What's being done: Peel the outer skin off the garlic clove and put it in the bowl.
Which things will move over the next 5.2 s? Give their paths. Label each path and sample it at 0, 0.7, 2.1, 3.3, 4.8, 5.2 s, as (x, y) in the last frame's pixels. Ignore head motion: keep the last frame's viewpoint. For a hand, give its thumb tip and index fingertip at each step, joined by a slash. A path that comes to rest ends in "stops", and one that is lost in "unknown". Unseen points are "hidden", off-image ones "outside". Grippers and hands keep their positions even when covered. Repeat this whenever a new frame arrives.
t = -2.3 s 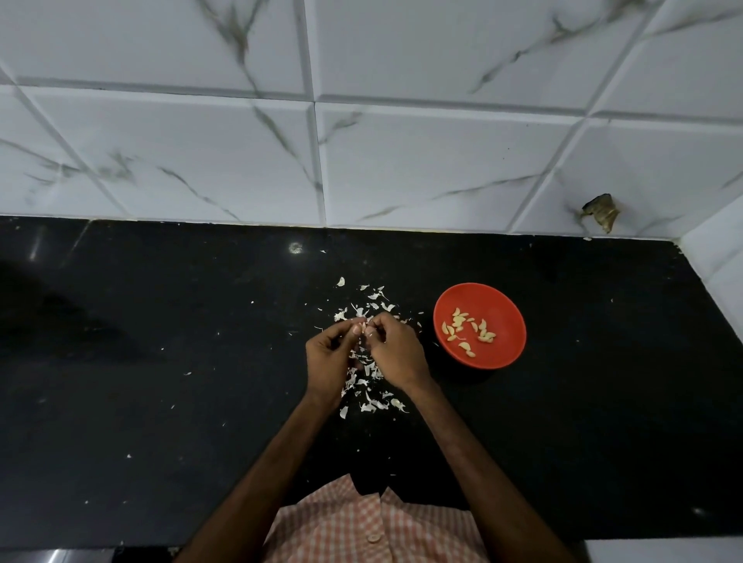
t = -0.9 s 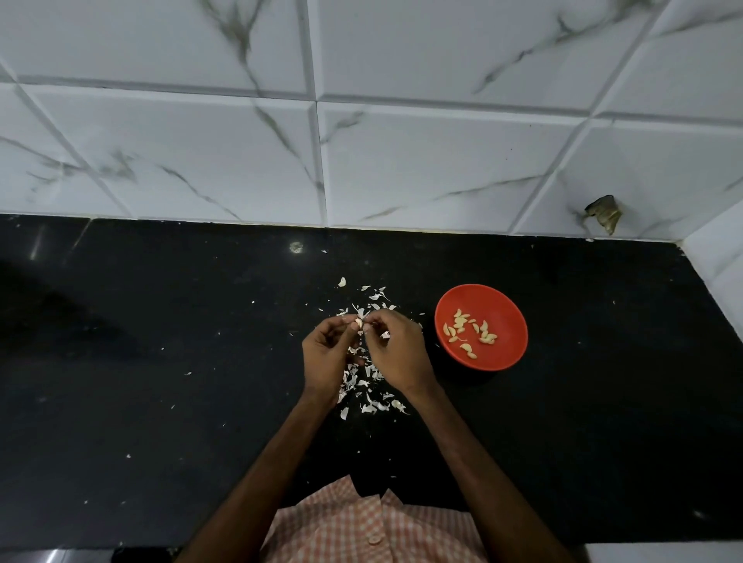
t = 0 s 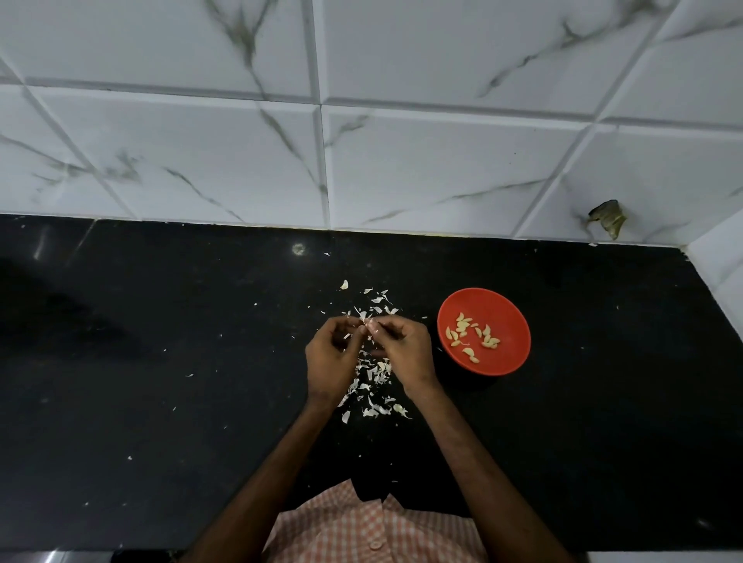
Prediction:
right hand: (372, 326)/(367, 325) (374, 329)/(370, 329) (370, 331)/(372, 333) (378, 330)/(377, 327) (374, 336)/(377, 340) (373, 331)/(375, 337)

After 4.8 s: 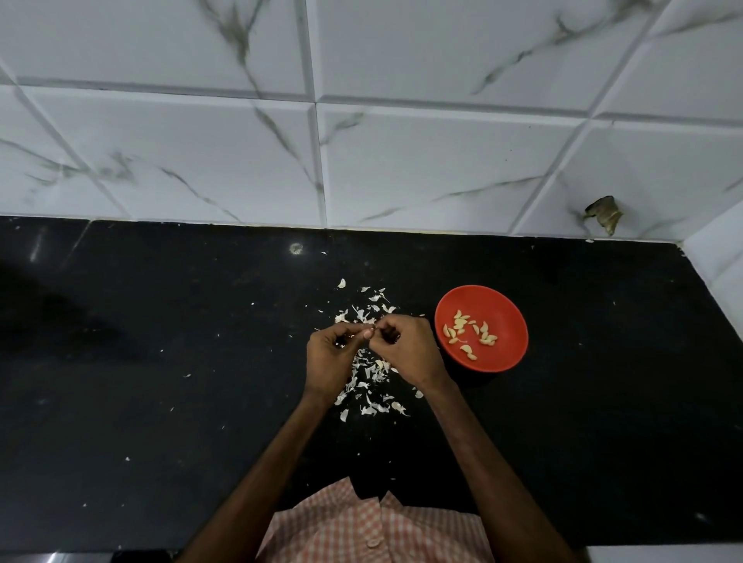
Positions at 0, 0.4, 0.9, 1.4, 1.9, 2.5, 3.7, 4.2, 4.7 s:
garlic clove: (371, 330) (372, 324) (359, 319) (366, 325) (367, 325) (370, 323) (367, 325) (362, 315) (370, 316)
left hand: (368, 333)/(370, 328) (365, 331)/(369, 317) (354, 321)/(362, 322) (363, 324)/(369, 336) (365, 325)/(368, 335) (369, 332)/(369, 320) (363, 325)/(364, 330) (359, 316)/(364, 325) (365, 316)/(369, 326)
right hand: (371, 334)/(374, 338) (370, 329)/(373, 335) (380, 319)/(377, 313) (369, 329)/(374, 329) (368, 329)/(374, 334) (367, 330)/(374, 331) (369, 327)/(372, 326) (371, 321)/(369, 324) (369, 321)/(371, 326)

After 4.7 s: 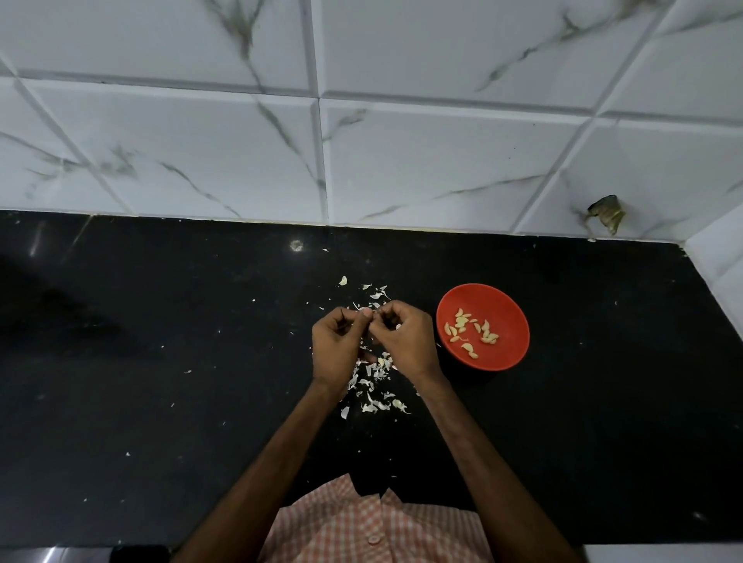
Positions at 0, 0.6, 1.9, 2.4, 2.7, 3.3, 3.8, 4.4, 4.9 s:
garlic clove: (371, 313) (364, 312) (361, 309) (353, 307) (355, 311) (365, 312) (367, 306) (370, 310) (373, 307)
left hand: (367, 313)/(370, 323) (358, 311)/(368, 317) (360, 314)/(362, 308) (351, 304)/(362, 321) (352, 308)/(358, 326) (364, 309)/(369, 313) (367, 314)/(367, 308) (369, 318)/(369, 319) (368, 315)/(372, 312)
right hand: (370, 318)/(373, 323) (369, 313)/(367, 316) (386, 306)/(387, 322) (363, 307)/(359, 299) (360, 316)/(363, 315) (358, 315)/(371, 317) (372, 307)/(380, 302) (369, 316)/(383, 300) (371, 312)/(391, 295)

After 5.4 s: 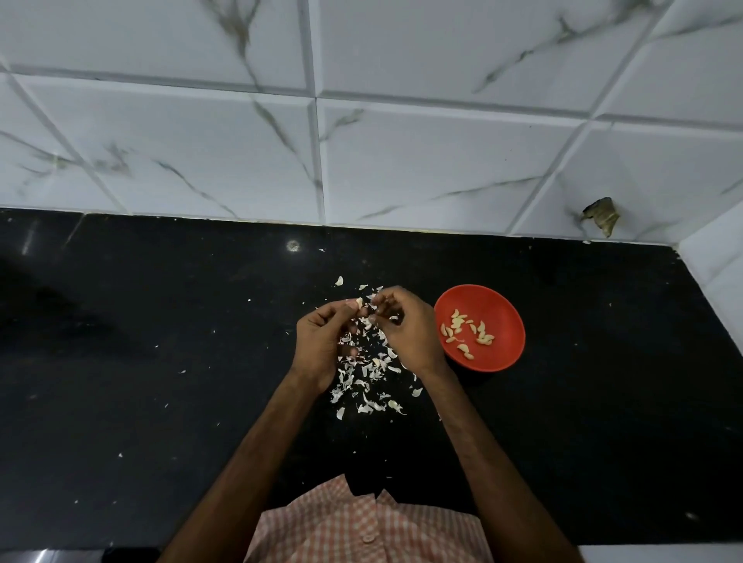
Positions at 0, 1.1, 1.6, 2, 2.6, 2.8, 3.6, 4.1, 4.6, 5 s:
right hand: (373, 318)/(375, 302) (364, 307)/(373, 310) (363, 308)/(370, 312) (367, 303)/(367, 309) (380, 297)/(372, 292) (367, 304)/(364, 299) (363, 300)/(359, 299) (364, 304)/(361, 302) (365, 297)/(359, 298) (364, 304)/(362, 311)

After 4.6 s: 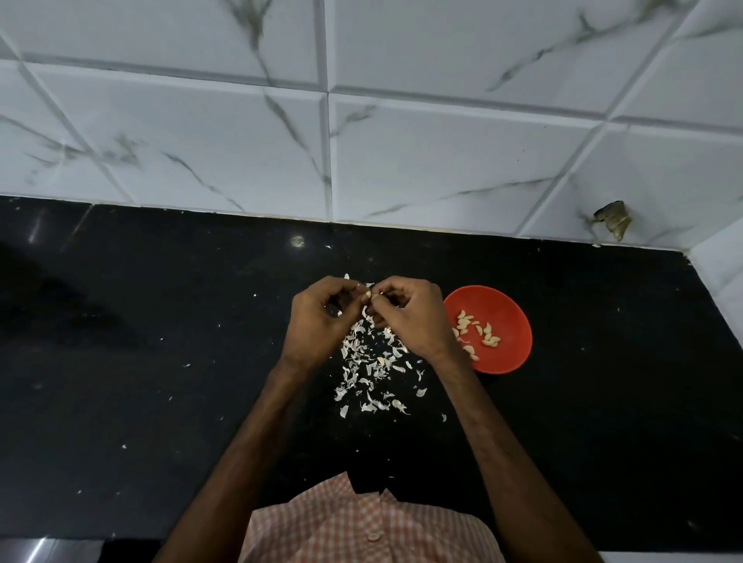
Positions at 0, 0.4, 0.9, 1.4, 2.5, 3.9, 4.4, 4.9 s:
garlic clove: (368, 295) (370, 301) (372, 289) (372, 286) (363, 280) (354, 284) (350, 279) (430, 312)
left hand: (363, 301)/(363, 291) (362, 313)/(366, 302) (365, 295)/(365, 285) (365, 290)/(370, 277) (364, 285)/(373, 280) (353, 283)/(360, 276) (347, 287)/(354, 281) (422, 309)/(424, 309)
right hand: (374, 296)/(367, 297) (371, 303)/(369, 310) (376, 291)/(369, 296) (377, 287)/(371, 291) (372, 293)/(368, 299) (378, 295)/(371, 306) (381, 318)/(388, 313) (459, 294)/(421, 281)

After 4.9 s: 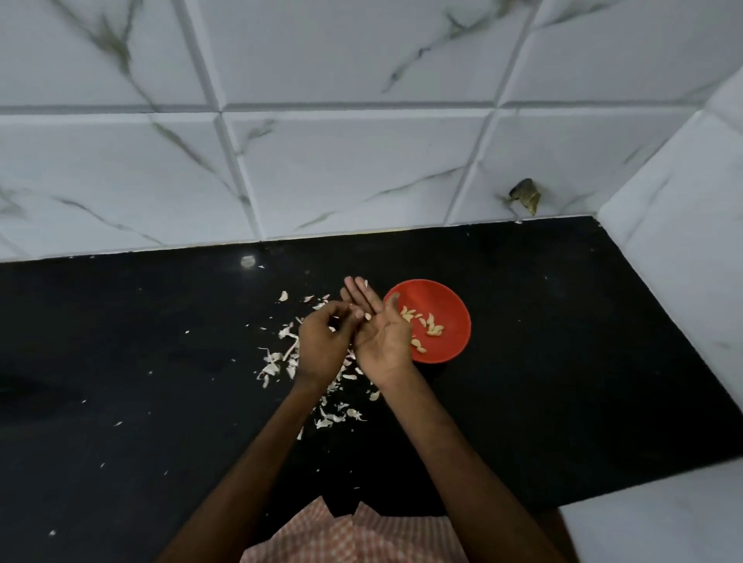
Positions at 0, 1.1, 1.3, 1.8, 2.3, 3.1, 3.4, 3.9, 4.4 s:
left hand: (358, 315)/(361, 315) (309, 381)/(314, 373) (299, 375)/(307, 360) (297, 359)/(294, 352) (299, 368)/(299, 364) (305, 357)/(302, 362) (322, 396)/(312, 382) (311, 344)/(310, 348) (306, 339)/(305, 359)
right hand: (392, 293)/(354, 286) (345, 386)/(333, 377) (342, 364)/(343, 356) (335, 339)/(333, 339) (357, 332)/(353, 325) (359, 348)/(358, 346) (358, 370)/(357, 375) (334, 337)/(332, 335) (321, 339)/(310, 338)

